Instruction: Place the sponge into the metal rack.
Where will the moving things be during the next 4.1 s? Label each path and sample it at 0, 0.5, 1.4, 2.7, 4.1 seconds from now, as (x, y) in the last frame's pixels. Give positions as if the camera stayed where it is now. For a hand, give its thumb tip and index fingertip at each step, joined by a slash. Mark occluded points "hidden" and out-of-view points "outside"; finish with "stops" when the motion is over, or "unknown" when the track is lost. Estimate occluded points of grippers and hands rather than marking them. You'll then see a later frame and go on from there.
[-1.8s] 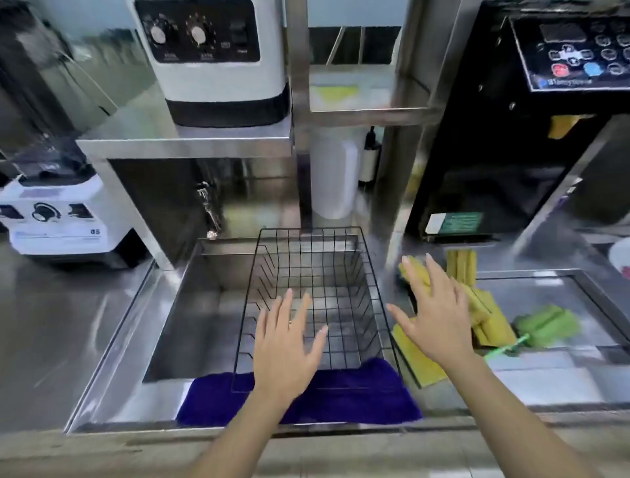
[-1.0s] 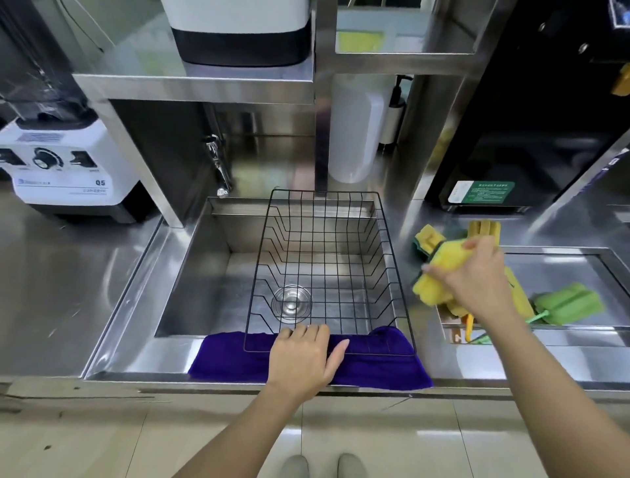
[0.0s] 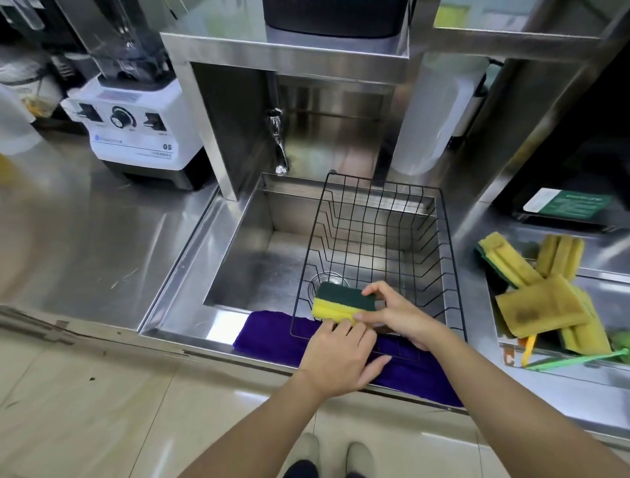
yellow and green sponge: (541, 306) (541, 306) (563, 309) (399, 242) (351, 271)
left hand: (385, 348)/(361, 335) (385, 348)/(360, 338) (444, 366)/(422, 349) (364, 336)/(346, 328) (438, 374)/(421, 346)
right hand: (353, 319)/(358, 298) (373, 325)/(356, 307) (559, 296)/(594, 287) (411, 252)/(417, 228) (438, 254)/(435, 241)

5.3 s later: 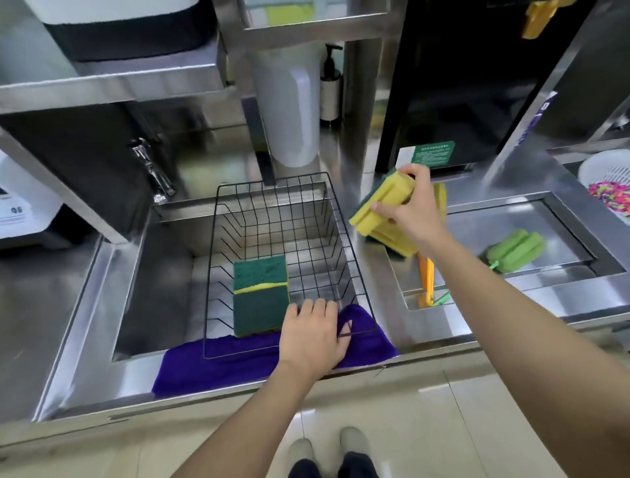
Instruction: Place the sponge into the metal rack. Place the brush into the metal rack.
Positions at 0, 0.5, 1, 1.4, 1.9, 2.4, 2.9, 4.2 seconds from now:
yellow and green sponge: (382, 203) (276, 226) (252, 238) (252, 246) (257, 243) stops
yellow and green sponge: (394, 239) (394, 239) (394, 239) (394, 239) (394, 239) (384, 228) (393, 218) (264, 197)
left hand: (345, 321)/(324, 319) (288, 328)/(268, 332) (290, 327)/(271, 332) (300, 333)/(272, 334) (316, 336)/(281, 333) (370, 338)/(338, 329) (356, 329)/(326, 320) (302, 331)/(280, 330)
right hand: (365, 209)/(392, 172) (274, 235)/(293, 205) (259, 252)/(272, 230) (260, 246)/(269, 238) (281, 237)/(281, 233) (373, 242)/(381, 218) (389, 213)/(398, 187) (282, 192)/(286, 192)

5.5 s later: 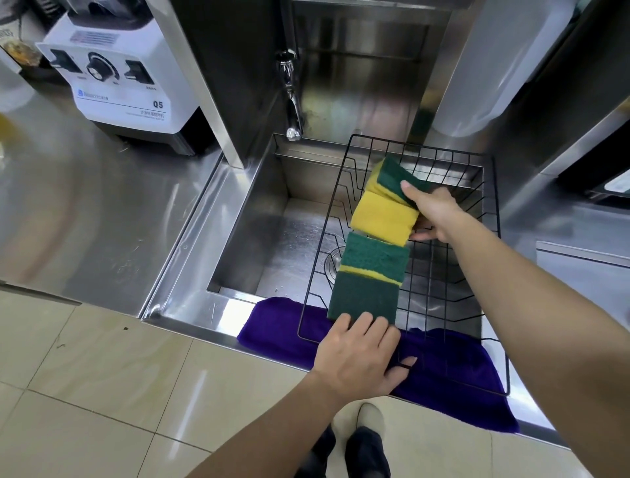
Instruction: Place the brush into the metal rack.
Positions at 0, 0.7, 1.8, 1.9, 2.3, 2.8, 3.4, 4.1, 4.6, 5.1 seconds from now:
yellow and green sponge: (398, 182) (390, 188) (390, 188) (390, 188) (384, 189) (389, 184) (392, 191) stops
yellow sponge brush: outside outside outside outside outside outside outside outside outside (487, 207)
left hand: (408, 346)/(380, 334) (406, 345)/(379, 335) (402, 343)/(378, 337) (402, 343)/(378, 337) (403, 343)/(380, 337) (402, 341)/(380, 336) (403, 346)/(380, 334) (475, 384)/(443, 357) (458, 371)/(438, 341) (427, 357)/(401, 336)
right hand: (399, 184)/(418, 197) (388, 228)/(414, 187) (383, 238)/(384, 208) (390, 236)/(382, 202) (389, 204)/(384, 186) (404, 200)/(410, 191) (407, 208)/(416, 195) outside (627, 335)/(611, 339) (451, 252)/(458, 264)

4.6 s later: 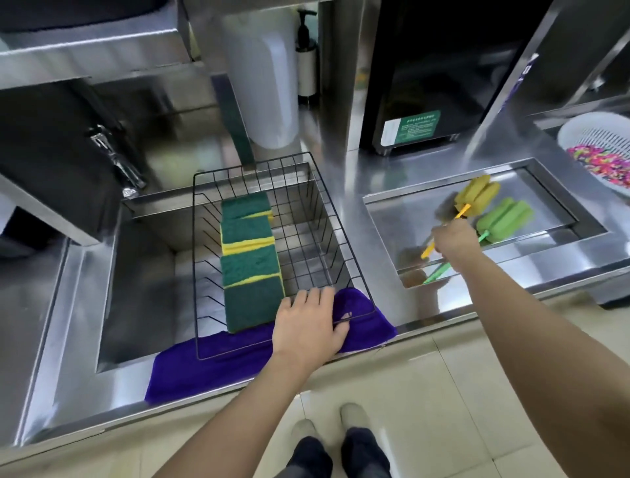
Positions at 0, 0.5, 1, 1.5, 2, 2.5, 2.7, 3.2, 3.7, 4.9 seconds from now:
yellow sponge brush: (465, 209) (305, 187) (290, 236) (294, 236) (294, 236) (294, 236) (294, 236) (294, 236) (292, 236) (296, 248)
green sponge brush: (492, 230) (492, 230) (492, 230) (492, 230) (491, 231) (465, 205) (419, 167) (308, 214) (310, 225) (313, 228)
left hand: (344, 315)/(324, 301) (319, 319)/(295, 313) (321, 311)/(299, 300) (367, 324)/(344, 305) (383, 303)/(356, 291) (381, 306)/(357, 298) (374, 304)/(353, 289) (339, 329)/(319, 319) (293, 257)/(296, 258) (300, 232)/(283, 201)
right hand: (436, 232)/(431, 240) (301, 230)/(310, 237) (296, 281)/(304, 286) (369, 210)/(367, 218) (468, 244)/(472, 243) (446, 215)/(457, 210) (411, 187)/(422, 171) (311, 240)/(306, 212) (316, 249)/(311, 241) (303, 221)/(299, 181)

